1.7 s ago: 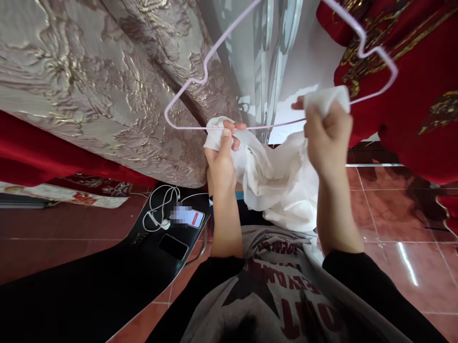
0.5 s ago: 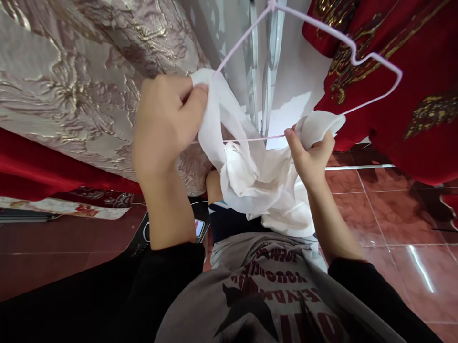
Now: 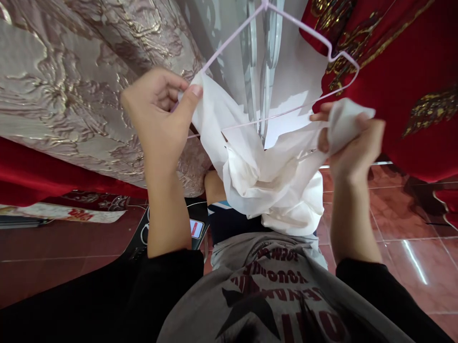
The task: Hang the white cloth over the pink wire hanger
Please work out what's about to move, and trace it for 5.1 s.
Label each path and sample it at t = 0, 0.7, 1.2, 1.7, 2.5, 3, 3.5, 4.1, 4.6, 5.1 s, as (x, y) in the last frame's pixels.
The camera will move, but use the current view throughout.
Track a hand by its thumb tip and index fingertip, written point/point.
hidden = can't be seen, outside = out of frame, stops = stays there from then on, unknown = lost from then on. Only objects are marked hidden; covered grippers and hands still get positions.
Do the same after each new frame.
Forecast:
pink wire hanger: (266, 74) (266, 74) (267, 74) (268, 72) (275, 76) (272, 78) (274, 78) (276, 79) (264, 80) (258, 80)
white cloth: (270, 171) (277, 167) (275, 166) (274, 166) (274, 173) (272, 177) (273, 178) (270, 175) (277, 179) (284, 174)
left hand: (197, 88)/(191, 93) (195, 88)/(191, 95) (190, 87)/(192, 100) (188, 90)/(193, 102) (237, 153)/(229, 144) (227, 151)/(224, 144) (234, 150)/(225, 140) (150, 129)/(132, 116) (223, 141)/(209, 128) (217, 136)/(219, 144)
right hand: (360, 114)/(325, 112) (357, 58)/(335, 53) (362, 36)/(367, 58) (371, 36)/(329, 58) (263, 137)/(262, 138) (261, 137)/(261, 138) (263, 139)/(263, 140) (265, 138)/(266, 140) (266, 143)/(257, 139) (311, 130)/(315, 124)

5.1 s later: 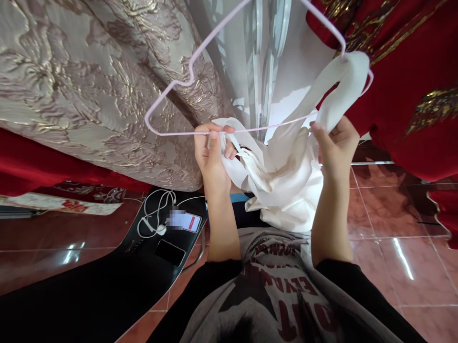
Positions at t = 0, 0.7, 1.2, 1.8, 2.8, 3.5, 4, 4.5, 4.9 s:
pink wire hanger: (263, 67) (260, 64) (262, 62) (271, 66) (289, 60) (271, 60) (268, 58) (274, 52) (281, 64)
white cloth: (285, 170) (283, 168) (288, 166) (284, 175) (270, 170) (285, 168) (274, 163) (276, 163) (269, 164)
left hand: (217, 126)/(220, 135) (217, 126)/(218, 136) (217, 128)/(219, 135) (223, 127)/(224, 136) (198, 85)/(196, 60) (184, 67)/(183, 90) (176, 82)/(169, 43) (214, 97)/(208, 81) (198, 126)/(182, 121)
right hand: (315, 125)/(318, 119) (364, 93)/(375, 104) (411, 47)/(416, 40) unknown

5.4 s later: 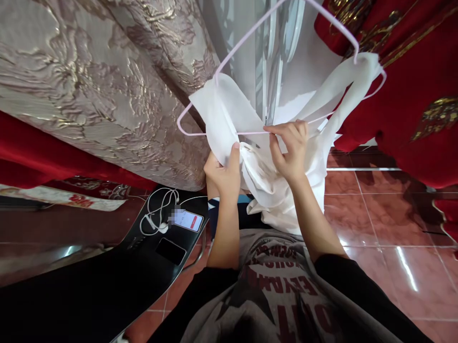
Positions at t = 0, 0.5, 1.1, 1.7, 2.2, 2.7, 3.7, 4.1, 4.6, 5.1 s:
pink wire hanger: (285, 69) (286, 71) (286, 69) (285, 71) (278, 72) (275, 69) (274, 69) (278, 67) (276, 66) (273, 68)
white cloth: (273, 170) (273, 172) (275, 173) (275, 168) (281, 175) (292, 172) (293, 171) (295, 170) (291, 173) (279, 176)
left hand: (237, 142)/(231, 142) (238, 144)/(226, 135) (248, 147)/(234, 135) (213, 106)/(208, 89) (205, 141)/(203, 128) (227, 128)/(237, 135) (224, 126)/(232, 135) (226, 126)/(235, 134) (227, 125)/(236, 135) (230, 127)/(239, 135)
right hand: (275, 137)/(263, 132) (273, 138)/(263, 132) (269, 136)/(264, 133) (269, 136)/(262, 134) (266, 140)/(257, 132) (330, 123)/(338, 107) unknown

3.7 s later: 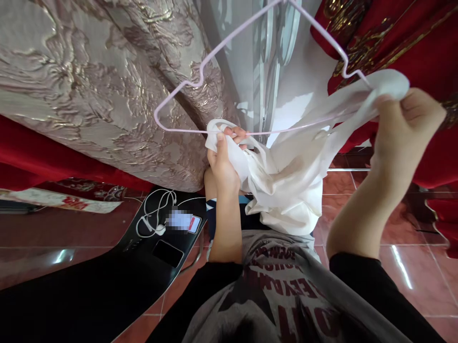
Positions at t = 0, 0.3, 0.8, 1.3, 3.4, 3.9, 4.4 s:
pink wire hanger: (270, 72) (274, 70) (272, 70) (270, 71) (278, 65) stops
white cloth: (290, 171) (292, 171) (289, 173) (277, 177) (276, 168) stops
left hand: (222, 128)/(230, 136) (224, 127)/(233, 135) (224, 127)/(233, 136) (228, 129)/(236, 136) (204, 82)/(203, 94) unknown

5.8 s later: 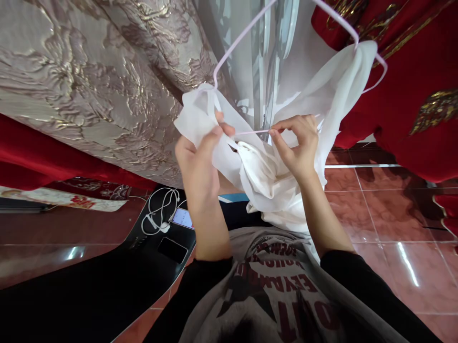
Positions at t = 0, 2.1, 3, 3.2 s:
pink wire hanger: (285, 69) (277, 64) (299, 63) (285, 67)
white cloth: (276, 167) (292, 165) (286, 171) (280, 173)
left hand: (221, 123)/(221, 121) (219, 127)/(220, 128) (237, 127)/(232, 131) (234, 129)/(230, 132)
right hand: (272, 130)/(273, 134) outside/(455, 65) (326, 105)/(310, 107) (288, 114)/(284, 129)

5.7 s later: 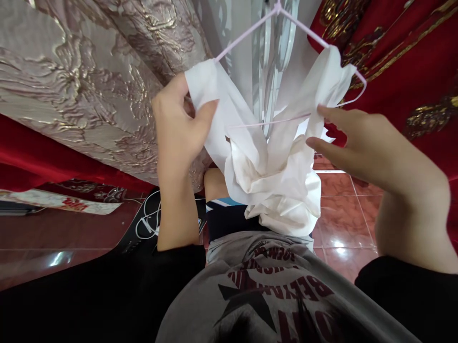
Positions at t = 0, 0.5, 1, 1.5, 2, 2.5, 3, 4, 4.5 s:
pink wire hanger: (276, 72) (282, 76) (274, 81) (278, 81) (267, 82) (267, 78) (269, 79) (280, 78) (279, 79)
white cloth: (273, 164) (271, 166) (272, 169) (275, 168) (272, 178) (284, 168) (286, 173) (277, 179) (257, 168)
left hand: (214, 104)/(210, 88) (210, 123)/(191, 99) (234, 144)/(230, 140) (230, 139)/(232, 137) (194, 142)/(195, 133) (225, 130)/(234, 141) (224, 128)/(233, 141) (233, 141)/(237, 141) (177, 106)/(187, 107)
right hand: (307, 143)/(309, 116) (273, 135)/(267, 126) (264, 139)/(264, 138) (269, 138)/(270, 140) (268, 142)/(260, 138) (319, 122)/(342, 102) (351, 88)/(339, 100) (294, 130)/(290, 132) (289, 132)/(291, 138)

